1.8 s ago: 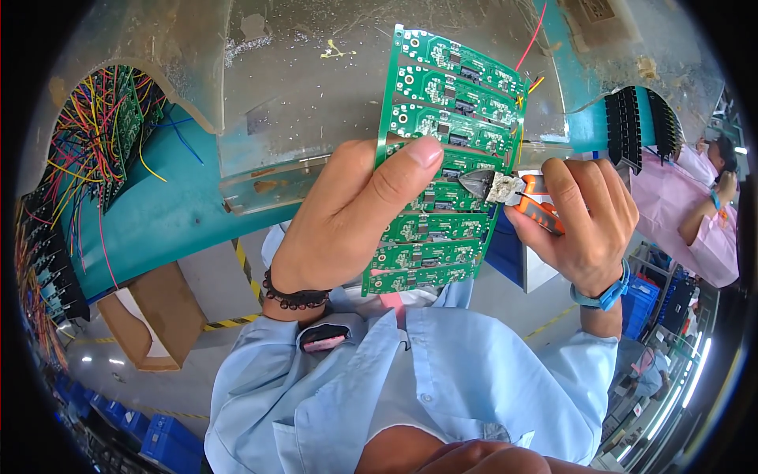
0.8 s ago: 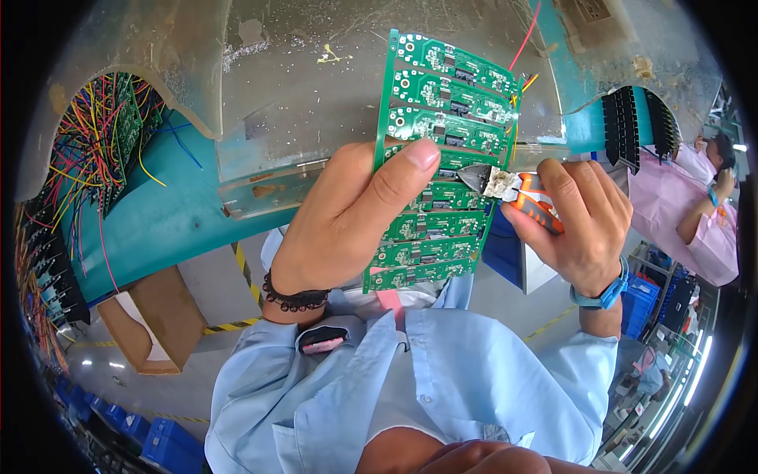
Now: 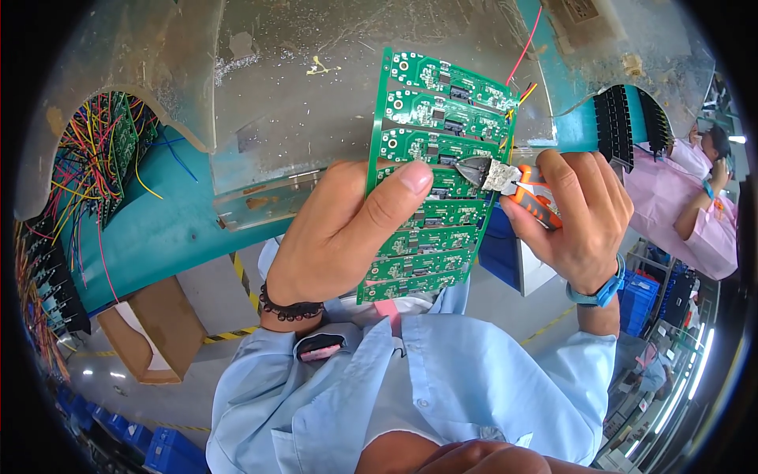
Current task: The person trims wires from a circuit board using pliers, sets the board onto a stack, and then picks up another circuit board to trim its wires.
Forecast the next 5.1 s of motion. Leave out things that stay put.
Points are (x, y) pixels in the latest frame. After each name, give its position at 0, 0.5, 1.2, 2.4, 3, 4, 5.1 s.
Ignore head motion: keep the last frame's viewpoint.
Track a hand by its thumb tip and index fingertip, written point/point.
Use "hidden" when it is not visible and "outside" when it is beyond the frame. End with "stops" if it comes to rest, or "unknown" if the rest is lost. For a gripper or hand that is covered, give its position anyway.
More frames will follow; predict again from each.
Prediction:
green circuit board panel with wires: (434, 180) (437, 183) (445, 187) (450, 190) (453, 195) (455, 196) (449, 193)
orange-handled cutting pliers: (509, 180) (515, 178) (533, 166) (531, 168) (542, 151) (539, 157) (526, 176)
left hand: (417, 163)/(461, 173) (423, 169)/(458, 174) (428, 179)/(460, 188) (440, 185)/(468, 190) (441, 197)/(469, 199) (443, 198)/(471, 197) (442, 197)/(464, 200)
right hand: (509, 202)/(543, 157) (511, 199)/(548, 156) (520, 192)/(557, 153) (527, 188)/(563, 152) (532, 174)/(571, 141) (529, 176)/(569, 144) (520, 195)/(558, 156)

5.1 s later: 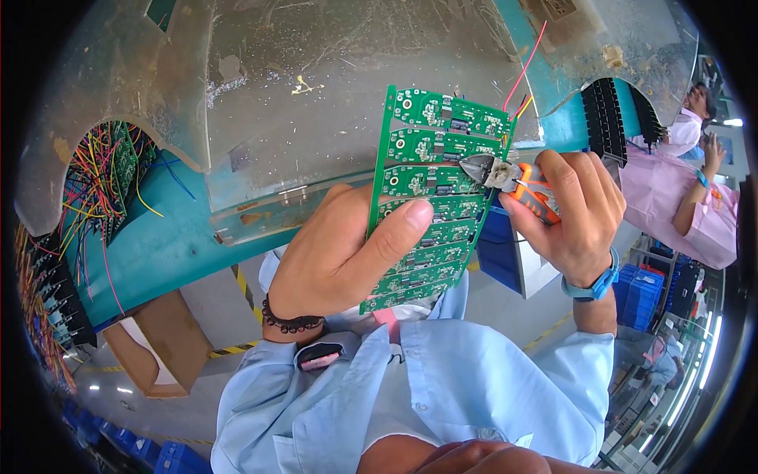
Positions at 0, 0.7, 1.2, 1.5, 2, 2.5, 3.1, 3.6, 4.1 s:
green circuit board panel with wires: (434, 201) (414, 191) (397, 193) (396, 224) (386, 226) hidden hidden hidden hidden
orange-handled cutting pliers: (512, 179) (592, 165) (549, 190) (544, 201) (516, 202) (408, 237) (405, 251) (412, 255) (407, 249)
left hand: (422, 206)/(448, 207) (403, 210)/(429, 172) (390, 250)/(402, 162) (378, 281)/(397, 175) (351, 283)/(368, 184) unknown
right hand: (507, 198)/(541, 158) (564, 172)/(582, 159) (538, 201)/(539, 189) (533, 213)/(539, 198) (506, 214)/(514, 198) (402, 248)/(410, 232) (402, 260)/(414, 243) stops

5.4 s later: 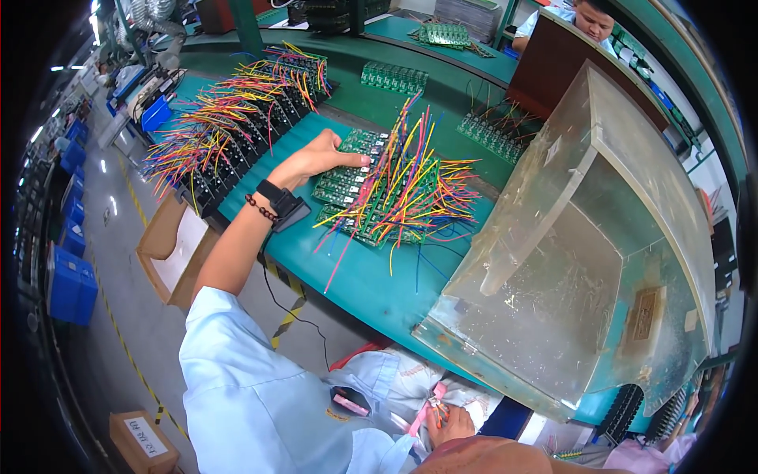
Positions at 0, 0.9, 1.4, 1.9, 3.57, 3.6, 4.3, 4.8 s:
green circuit board panel with wires: (353, 169) (347, 169) (352, 165) (334, 140) (530, 374) (529, 372) (539, 337) (514, 353)
orange-handled cutting pliers: (437, 409) (431, 410) (433, 408) (436, 407) (584, 415) (584, 415) (449, 437) (559, 448)
left hand: (367, 163)/(339, 146) (362, 154)/(342, 145) (359, 151)/(351, 136) (332, 127)/(335, 111) (484, 425)/(521, 372) (483, 425)/(520, 374) (521, 365)/(548, 331) (528, 388)/(542, 329)
right hand: (427, 411)/(445, 411) (423, 413)/(442, 412) (425, 410)/(443, 409) (428, 412)/(445, 410) (590, 408)/(584, 401) (587, 408)/(581, 401) (436, 434)/(444, 430) (550, 457)/(539, 429)

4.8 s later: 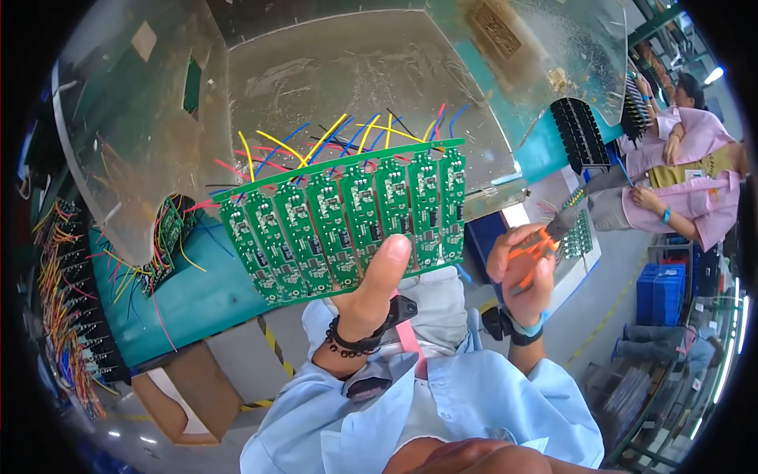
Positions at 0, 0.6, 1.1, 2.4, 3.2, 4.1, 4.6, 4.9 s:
green circuit board panel with wires: (346, 223) (338, 220) (354, 227) (340, 221) (338, 214) (346, 209) (345, 207) (351, 210)
orange-handled cutting pliers: (547, 239) (502, 200) (516, 192) (502, 210) (496, 207) (496, 212) (495, 207) (494, 206)
left hand: (402, 244)/(342, 167) (387, 237)/(344, 173) (399, 253)/(367, 181) (378, 252)/(355, 185) (380, 248)/(360, 184) (385, 246)/(365, 178) (390, 248)/(368, 183) (394, 252)/(378, 190)
right hand: (546, 259)/(505, 237) (495, 229)/(513, 183) (520, 214)/(538, 166) (514, 224)/(526, 181) (517, 220)/(525, 174) (507, 221)/(525, 180) (512, 225)/(525, 186) (509, 219)/(521, 176)

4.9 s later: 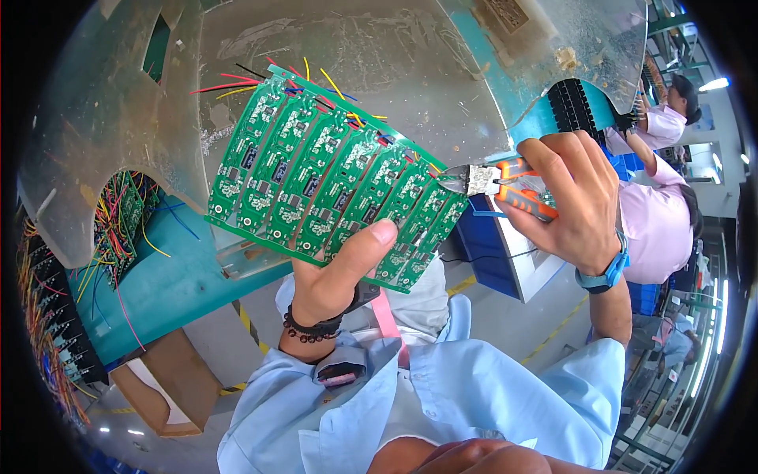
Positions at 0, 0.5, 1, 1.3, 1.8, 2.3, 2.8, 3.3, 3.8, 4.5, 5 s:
green circuit board panel with wires: (332, 181) (328, 179) (337, 178) (333, 177) (341, 180) (337, 180) (338, 182) (338, 181) (340, 186) (347, 185) (345, 182)
orange-handled cutting pliers: (493, 181) (488, 181) (488, 181) (487, 180) (484, 175) (479, 177) (481, 173) (478, 174) (475, 179) (468, 165) (470, 166)
left hand: (382, 231)/(364, 157) (380, 230)/(364, 158) (388, 227)/(377, 162) (390, 230)/(379, 165) (393, 230)/(386, 171) (390, 231)/(385, 176) (393, 229)/(389, 174) (396, 233)/(395, 179) (399, 242)/(400, 193) (403, 234)/(402, 194) (403, 234)/(400, 192)
right hand: (507, 197)/(524, 150) (503, 200)/(520, 157) (497, 197)/(522, 158) (499, 200)/(522, 158) (498, 194)/(521, 146) (494, 199)/(511, 153) (483, 195)/(512, 150) (484, 206)/(511, 160) (473, 199)/(502, 149) (464, 193)/(492, 144) (470, 195)/(496, 150)

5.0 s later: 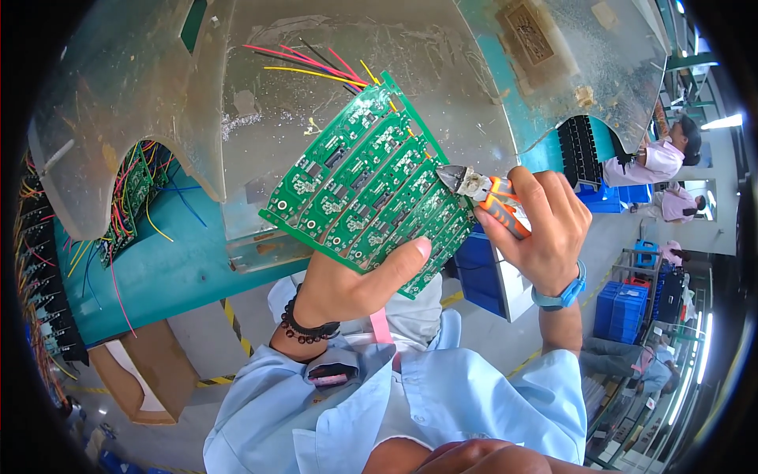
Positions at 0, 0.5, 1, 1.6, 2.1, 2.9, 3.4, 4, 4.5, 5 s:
green circuit board panel with wires: (370, 191) (373, 197) (375, 198) (386, 200) (383, 200) (388, 203) (391, 203) (391, 204) (396, 207) (400, 205)
orange-handled cutting pliers: (484, 188) (486, 188) (479, 189) (491, 181) (487, 183) (487, 179) (493, 172) (487, 173) (486, 163) (506, 158)
left hand: (420, 247)/(422, 207) (423, 254)/(425, 213) (423, 254)/(428, 218) (439, 257)/(442, 228) (436, 247)/(438, 218) (432, 252)/(437, 222) (433, 252)/(437, 224) (434, 252)/(439, 222) stops
right hand: (480, 215)/(510, 177) (476, 211)/(510, 168) (477, 219)/(507, 181) (484, 210)/(520, 170) (478, 210)/(513, 172) (482, 205)/(512, 167) (481, 199)/(519, 161) (479, 207)/(513, 168) (482, 194)/(516, 153) (489, 191)/(524, 154)

